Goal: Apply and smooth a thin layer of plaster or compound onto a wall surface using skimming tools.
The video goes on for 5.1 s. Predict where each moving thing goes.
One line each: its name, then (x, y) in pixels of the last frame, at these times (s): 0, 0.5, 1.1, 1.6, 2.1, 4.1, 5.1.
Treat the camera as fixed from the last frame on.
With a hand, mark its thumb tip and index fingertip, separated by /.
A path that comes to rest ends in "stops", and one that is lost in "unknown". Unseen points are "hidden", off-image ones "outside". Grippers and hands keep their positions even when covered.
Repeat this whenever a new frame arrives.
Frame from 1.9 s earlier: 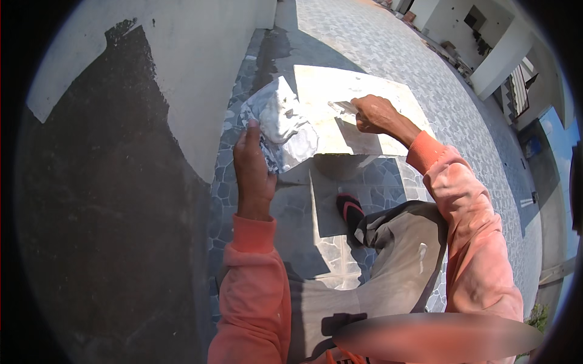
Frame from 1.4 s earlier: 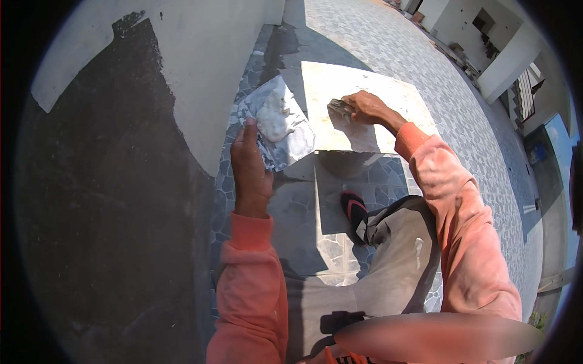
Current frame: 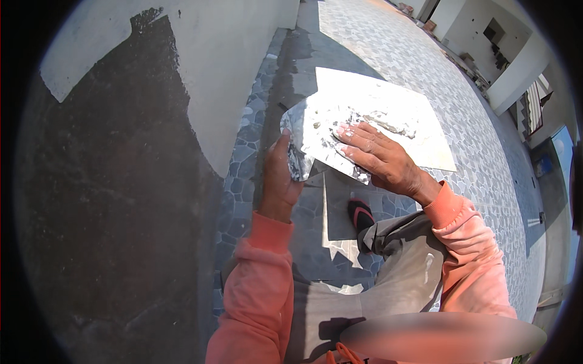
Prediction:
wide metal skimming blade with rounded corners: (301, 132) (283, 124) (300, 171) (273, 187) (250, 206) (194, 288) (194, 296)
rectangular metal skimming blade with dark grip: (339, 150) (386, 133) (320, 186) (300, 198) (249, 168) (248, 198) (238, 194)
left hand: (286, 131)/(303, 125) (251, 128)/(267, 123) (282, 211)/(280, 186) (258, 228)/(256, 193) (216, 240)/(227, 203) (192, 310)/(188, 301) (190, 314)/(185, 309)
right hand: (364, 162)/(344, 149) (398, 129)/(389, 123) (336, 171)/(332, 171) (300, 169)/(286, 165) (266, 174)/(247, 174) (252, 196)/(245, 191) (247, 195)/(243, 189)

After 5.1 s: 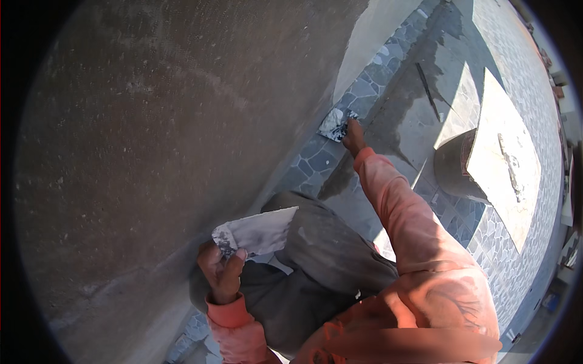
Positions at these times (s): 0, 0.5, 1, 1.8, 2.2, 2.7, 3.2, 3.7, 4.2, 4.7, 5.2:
wide metal skimming blade with rounded corners: (256, 233) (257, 232) (261, 226) (260, 227) (261, 228) (261, 230) (262, 230) (263, 235) (228, 237) (235, 222) (239, 221)
rectangular metal skimming blade with dark grip: (337, 125) (333, 124) (334, 118) (330, 105) (333, 92) (333, 77) (336, 48) (383, 29) (339, 125) (323, 128) (326, 109)
left hand: (241, 254)/(236, 242) (242, 251)/(235, 249) (243, 247)/(239, 246) (241, 250)/(241, 243) (241, 252)/(242, 244) (241, 252)/(245, 242) (242, 252)/(245, 245) (243, 254)/(244, 244) (221, 256)/(213, 230) (219, 248)/(213, 217) (224, 249)/(221, 214)
right hand: (346, 131)/(345, 123) (340, 130)/(343, 122) (333, 131)/(339, 116) (343, 88)/(338, 92) (345, 74)/(339, 79) (349, 57)/(342, 62) (355, 19)/(347, 24) (410, 18)/(400, 21) (353, 119)/(350, 121) (325, 132)/(327, 123) (335, 94)/(329, 97)

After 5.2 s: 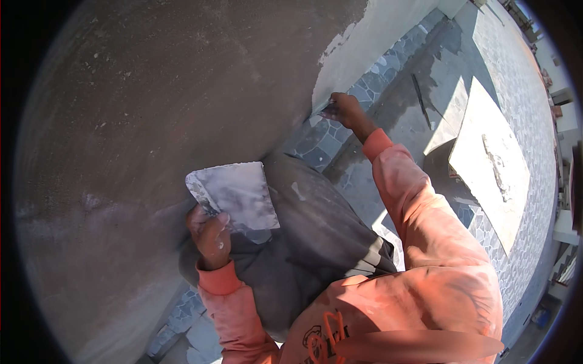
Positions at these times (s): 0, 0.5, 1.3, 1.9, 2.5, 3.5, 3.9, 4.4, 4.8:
wide metal skimming blade with rounded corners: (234, 196) (237, 196) (226, 207) (224, 210) (229, 205) (243, 202) (239, 200) (241, 199) (238, 202)
rectangular metal skimming blade with dark grip: (322, 109) (329, 68) (357, 105) (330, 116) (327, 107) (347, 48) (360, 18) (349, 113) (330, 105)
left hand: (217, 220)/(218, 189) (219, 219)/(220, 189) (211, 227)/(207, 194) (211, 231)/(206, 197) (216, 225)/(217, 197) (222, 224)/(226, 192) (221, 222)/(223, 192) (222, 220)/(223, 195) (219, 225)/(222, 194)
right hand: (331, 96)/(325, 99) (342, 51)/(336, 56) (370, 99)/(369, 100) (335, 120)/(338, 115) (335, 92)/(331, 94) (362, 31)/(355, 36) (385, 1)/(376, 6) (343, 115)/(349, 112) (333, 94)/(330, 98)

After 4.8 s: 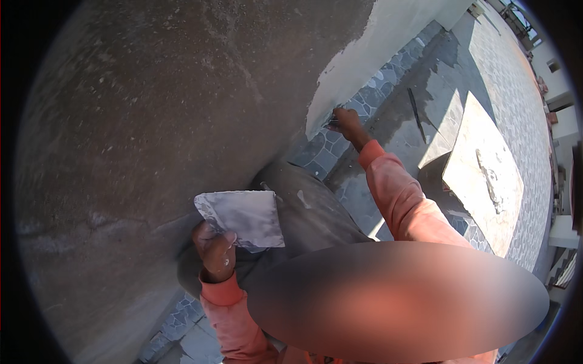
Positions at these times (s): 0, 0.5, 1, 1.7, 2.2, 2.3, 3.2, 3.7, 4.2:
wide metal skimming blade with rounded corners: (242, 217) (245, 218) (242, 221) (243, 225) (241, 229) (240, 229) (245, 219) (247, 215) (262, 204)
rectangular metal skimming blade with dark grip: (330, 119) (344, 88) (361, 91) (331, 126) (340, 122) (332, 129) (335, 103) (336, 68) (381, 51)
right hand: (333, 109)/(330, 112) (351, 77)/(345, 80) (375, 90)/(372, 92) (333, 133)/(335, 126) (342, 115)/(340, 119) (339, 130)/(343, 128) (343, 90)/(339, 92) (349, 50)/(347, 55) (411, 47)/(404, 47)

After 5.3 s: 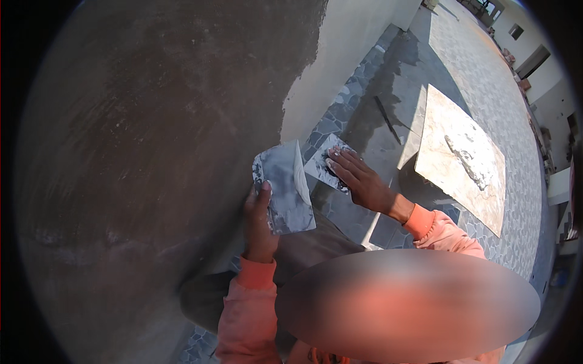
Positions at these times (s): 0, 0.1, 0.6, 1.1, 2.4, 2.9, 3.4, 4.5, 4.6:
wide metal skimming blade with rounded corners: (284, 188) (285, 190) (303, 213) (299, 208) (289, 206) (302, 198) (301, 193) (289, 152) (293, 150)
rectangular metal skimming blade with dark grip: (330, 162) (344, 147) (320, 136) (312, 113) (307, 98) (327, 53) (362, 54) (354, 194) (351, 192)
left hand: (266, 183)/(276, 175) (262, 186)/(272, 178) (283, 207)/(290, 206) (282, 202)/(289, 199) (274, 200)/(284, 191) (280, 195)/(289, 186) (282, 195)/(284, 181) (276, 181)/(270, 162) (282, 183)/(275, 163)
right hand: (350, 181)/(332, 164) (351, 167)/(341, 147) (321, 142)/(324, 136) (313, 119)/(315, 109) (319, 94)/(321, 91) (338, 39)/(332, 45) (381, 66)/(372, 57) (374, 203)/(364, 185) (370, 202)/(362, 183)

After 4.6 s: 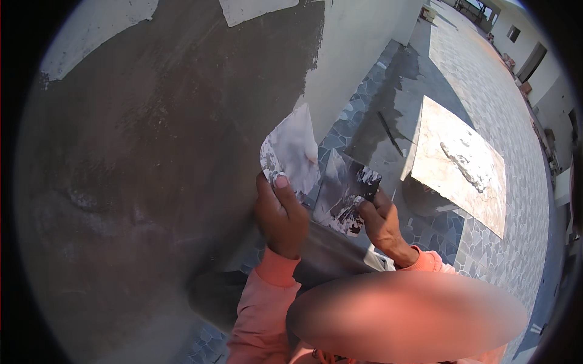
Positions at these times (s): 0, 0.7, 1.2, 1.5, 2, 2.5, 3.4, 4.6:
wide metal skimming blade with rounded corners: (291, 152) (318, 161) (298, 194) (299, 196) (295, 196) (293, 198) (292, 194) (295, 205)
rectangular metal skimming blade with dark grip: (345, 193) (356, 140) (359, 2) (327, 10) (350, 34) (327, 14) (329, 16) (482, 182)
left hand: (281, 178)/(277, 164) (308, 197)/(308, 176) (280, 197)/(284, 204) (281, 199)/(285, 205) (271, 195)/(280, 208) (270, 193)/(280, 204) (268, 192)/(277, 206) (267, 200)/(278, 194)
right hand: (363, 201)/(355, 185) (380, 134)/(373, 132) (367, 12)/(365, 5) (324, 34)/(332, 11) (354, 50)/(350, 39) (332, 18)/(334, 11) (338, 37)/(340, 21) (488, 191)/(487, 174)

